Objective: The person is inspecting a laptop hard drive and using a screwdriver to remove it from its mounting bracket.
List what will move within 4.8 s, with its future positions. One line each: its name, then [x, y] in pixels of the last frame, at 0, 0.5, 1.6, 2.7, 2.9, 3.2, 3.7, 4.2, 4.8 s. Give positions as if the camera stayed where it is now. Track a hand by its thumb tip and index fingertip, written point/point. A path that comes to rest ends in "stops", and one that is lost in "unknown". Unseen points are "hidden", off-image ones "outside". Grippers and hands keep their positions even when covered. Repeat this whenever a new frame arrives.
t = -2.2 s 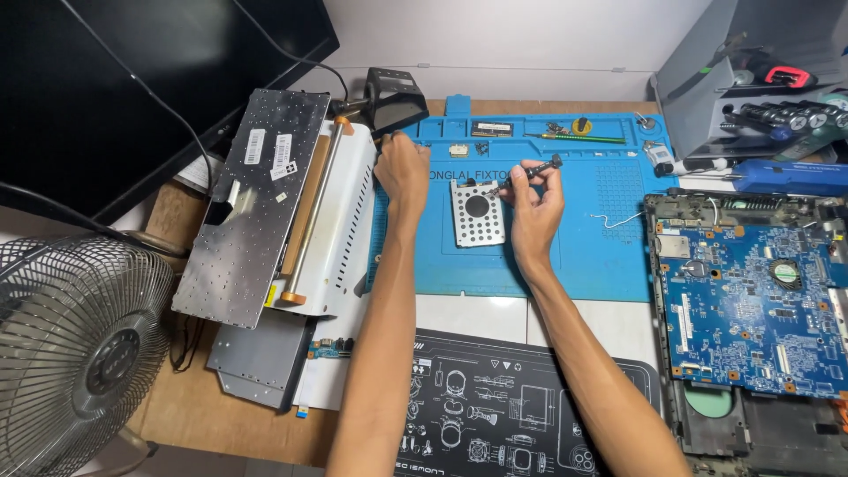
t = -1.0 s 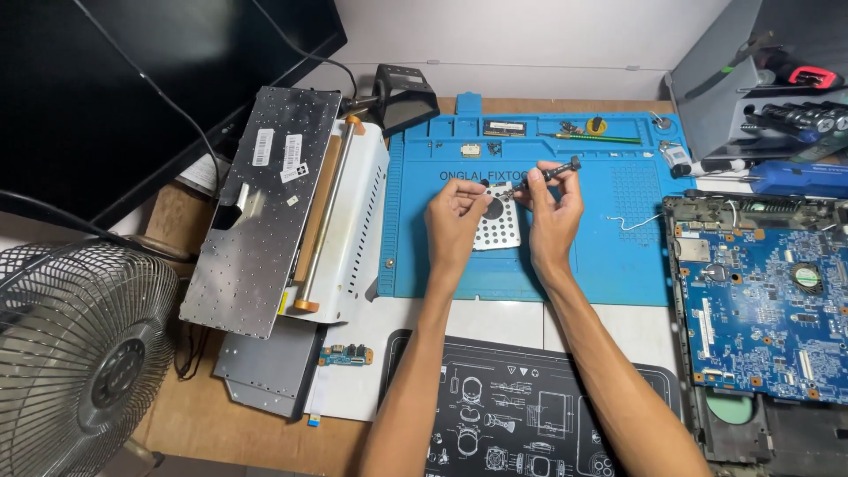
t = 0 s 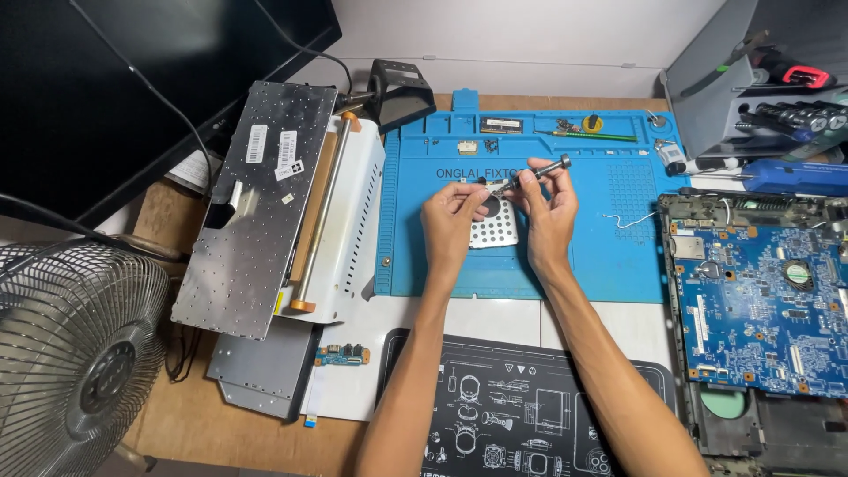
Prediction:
left hand: [487, 191]/[485, 188] [492, 194]/[489, 190] [491, 189]/[487, 185] [460, 199]/[459, 189] [459, 199]/[459, 189] [471, 200]/[464, 189] [484, 202]/[453, 178] [494, 194]/[490, 190] [475, 194]/[471, 190]
right hand: [525, 172]/[530, 162] [522, 170]/[528, 161] [520, 173]/[522, 159] [531, 170]/[535, 161] [532, 170]/[535, 161] [543, 167]/[543, 161] [550, 163]/[548, 158] [548, 169]/[546, 161] [534, 169]/[540, 161]

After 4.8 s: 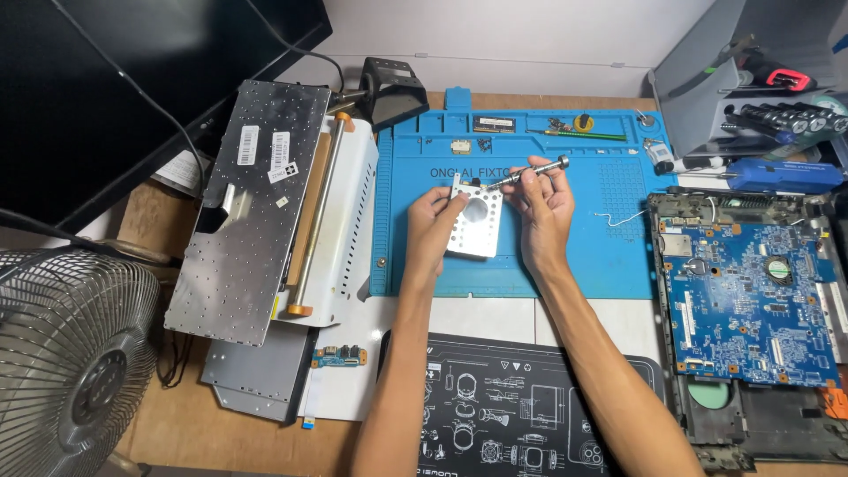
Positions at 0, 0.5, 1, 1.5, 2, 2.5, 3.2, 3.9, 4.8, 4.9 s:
hard drive in perforated metal bracket: [474, 220] [479, 232] [480, 233] [481, 237] stops
black and silver precision screwdriver: [530, 174] [514, 183] [510, 186] [510, 188] [508, 190] [509, 191] [502, 187] [507, 185] [502, 188] [500, 189]
left hand: [469, 195]/[465, 190] [482, 205]/[482, 201] [481, 212]/[482, 207] [486, 211]/[487, 211] stops
right hand: [527, 170]/[532, 160] [506, 188]/[515, 163] [495, 192]/[518, 163] [503, 193]/[533, 180] [498, 195]/[532, 183] [494, 193]/[532, 179] [498, 193]/[523, 174] [497, 192]/[529, 165] [490, 197]/[524, 173] [484, 198]/[517, 174]

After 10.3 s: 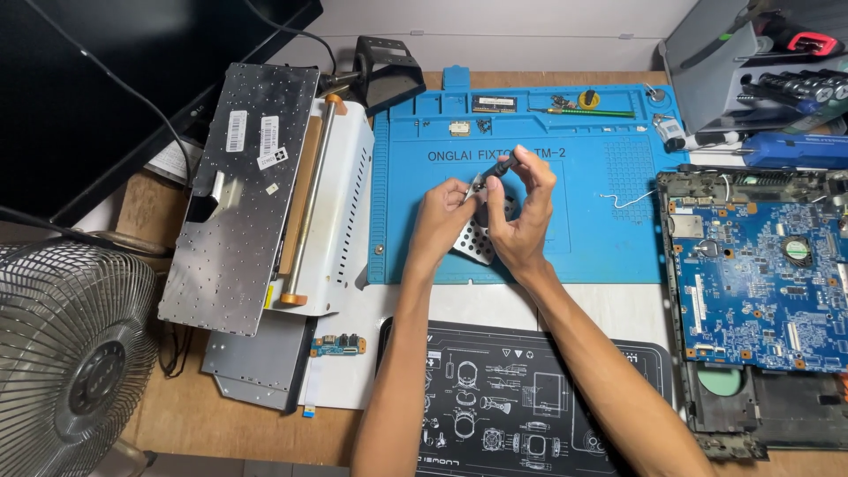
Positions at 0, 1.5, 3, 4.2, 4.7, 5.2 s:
hard drive in perforated metal bracket: [478, 225] [478, 226] [478, 225] [479, 211] [475, 201] [473, 202]
black and silver precision screwdriver: [497, 170] [493, 169] [493, 171] [520, 163] [544, 151] [528, 152]
left hand: [486, 196]/[484, 198] [483, 196]/[483, 196] [484, 199]/[483, 197] [468, 185]/[466, 187] [457, 175]/[456, 176] [448, 177]/[443, 166]
right hand: [495, 178]/[518, 151] [483, 178]/[512, 145] [483, 177]/[511, 147] [507, 168]/[522, 146] [534, 154]/[546, 138] [515, 158]/[528, 140]

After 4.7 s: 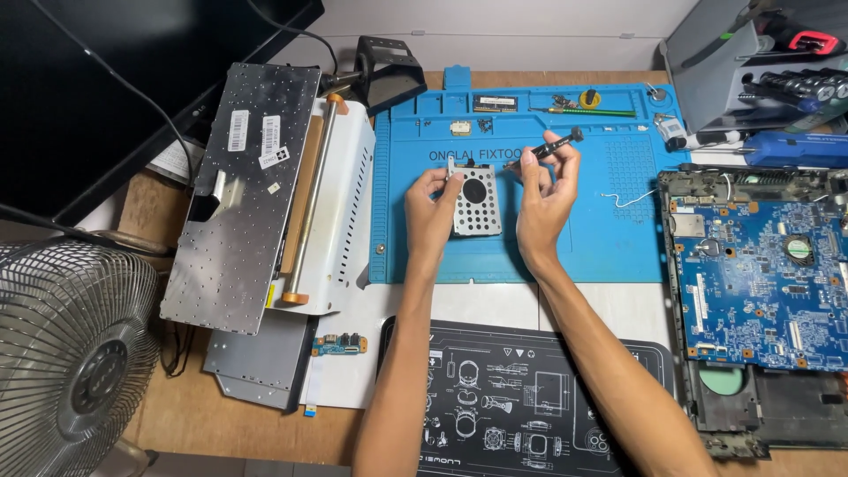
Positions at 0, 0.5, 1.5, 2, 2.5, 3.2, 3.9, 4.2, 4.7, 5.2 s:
black and silver precision screwdriver: [543, 150] [528, 151] [526, 151] [531, 150] [490, 179] [404, 173] [403, 176] [405, 170] [402, 173] [408, 164]
left hand: [457, 174]/[456, 175] [447, 176]/[443, 166] [448, 177]/[440, 170] [451, 176]/[443, 160] [472, 183]/[479, 154] [424, 167]/[422, 151] [417, 165]/[411, 146] [418, 166]/[408, 143] [418, 164]/[415, 156] [417, 176]/[407, 144]
right hand: [533, 153]/[545, 137] [515, 157]/[528, 140] [511, 156]/[523, 139] [517, 155]/[526, 139] [476, 176]/[479, 163] [469, 182]/[472, 166] [469, 180]/[470, 168] stops

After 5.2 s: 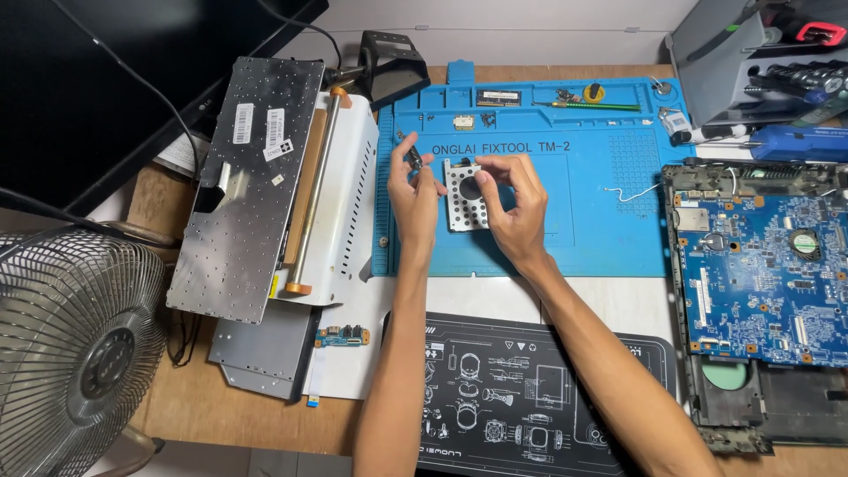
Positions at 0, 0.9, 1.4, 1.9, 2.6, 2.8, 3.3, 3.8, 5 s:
black and silver precision screwdriver: [413, 158] [408, 147] [404, 145] [408, 145] [410, 144] [410, 144] [425, 149] [471, 174] [513, 153]
left hand: [423, 170]/[413, 138] [402, 164]/[399, 141] [405, 157]/[411, 150] [408, 158]/[414, 148] [412, 160]/[419, 148] [410, 159]/[418, 149] [426, 157]/[435, 153] [475, 169]/[480, 161] [472, 170]/[469, 166]
right hand: [480, 171]/[477, 160] [481, 171]/[478, 160] [481, 170]/[478, 160] [481, 170]/[478, 160] [481, 170]/[478, 160] [482, 170]/[479, 160] [472, 178]/[470, 165] [471, 181]/[474, 167] [515, 155]/[522, 141]

